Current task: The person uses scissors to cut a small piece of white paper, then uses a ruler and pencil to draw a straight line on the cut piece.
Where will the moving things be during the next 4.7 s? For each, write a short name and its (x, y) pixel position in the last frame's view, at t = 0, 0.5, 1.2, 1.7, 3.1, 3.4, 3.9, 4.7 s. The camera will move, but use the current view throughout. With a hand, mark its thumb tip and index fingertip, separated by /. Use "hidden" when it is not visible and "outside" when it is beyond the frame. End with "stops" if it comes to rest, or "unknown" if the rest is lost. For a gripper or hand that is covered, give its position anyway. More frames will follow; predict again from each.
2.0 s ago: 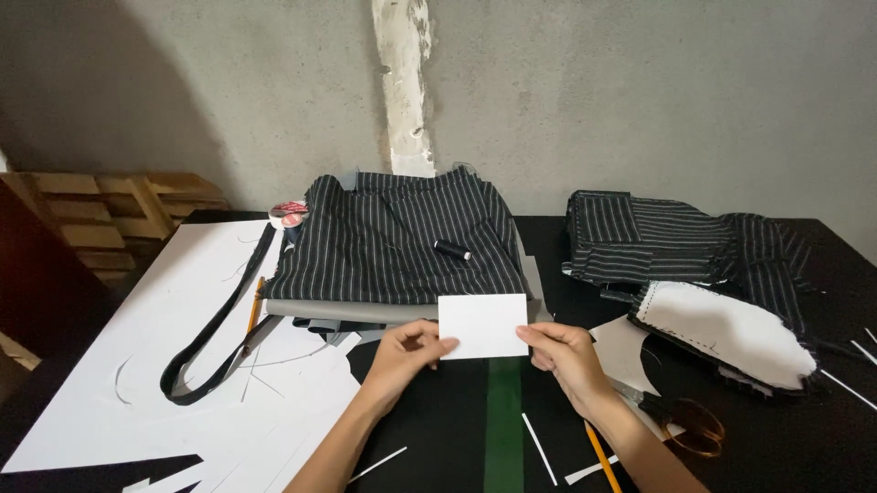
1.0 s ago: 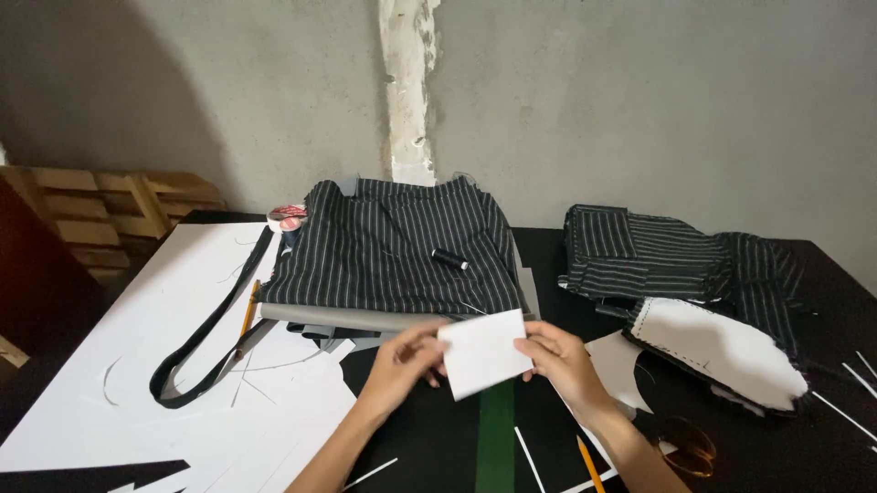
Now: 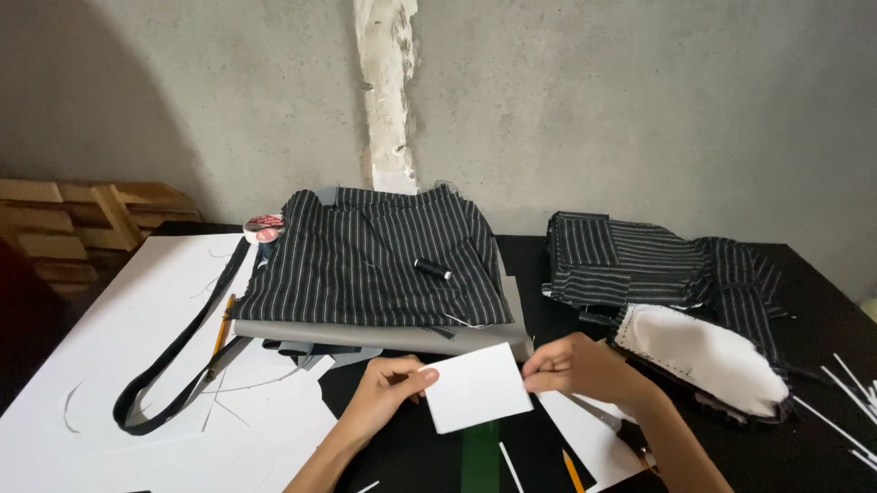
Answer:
small white rectangular paper piece: (477, 388) (471, 386) (586, 294) (585, 292) (589, 294) (589, 292) (589, 293) (594, 287)
left hand: (435, 375)/(433, 392) (436, 375)/(433, 390) (432, 369)/(444, 376) (436, 372)/(445, 378) (435, 370)/(445, 379) (435, 369)/(445, 379) (435, 367)/(446, 379) (427, 357)/(443, 372)
right hand: (526, 381)/(516, 381) (516, 378)/(516, 389) (622, 308)/(623, 308) (618, 308)/(621, 305) (620, 309)/(625, 304) (621, 309)/(623, 305) (621, 309)/(627, 301) (628, 297)/(624, 303)

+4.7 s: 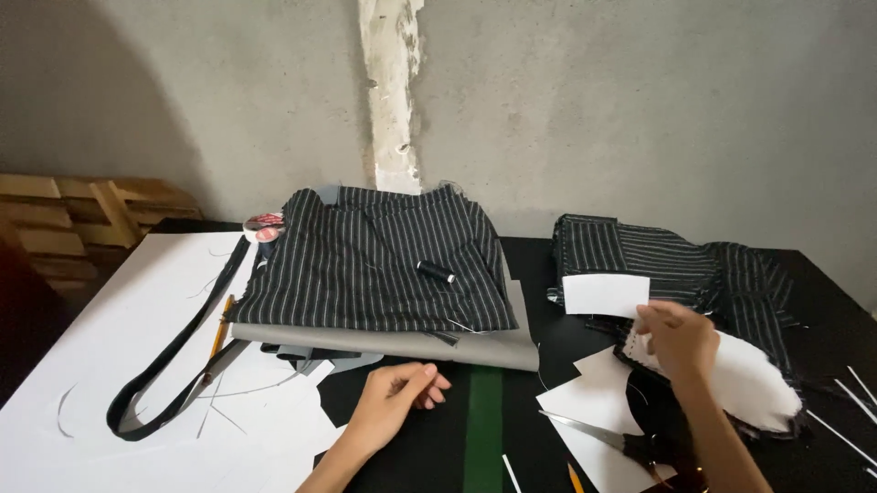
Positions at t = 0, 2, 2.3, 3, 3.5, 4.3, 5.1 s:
small white rectangular paper piece: (606, 296) (421, 424) (433, 431) (468, 484) (456, 488) stops
transparent green ruler: (484, 433) (484, 433) (487, 446) outside (489, 489) stops
yellow pencil: (575, 478) hidden hidden outside outside stops
left hand: (433, 368)/(449, 384) (398, 467)/(414, 391) (414, 484)/(406, 376) outside/(496, 447) outside/(428, 492) outside outside

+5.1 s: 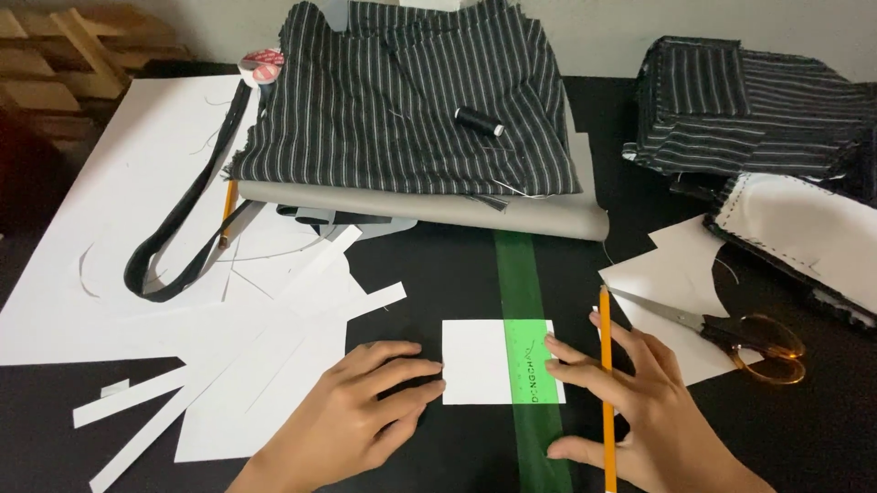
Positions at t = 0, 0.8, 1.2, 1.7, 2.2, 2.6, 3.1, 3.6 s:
right hand: (551, 451)/(547, 371) (552, 463)/(549, 372) (550, 463)/(549, 375) stops

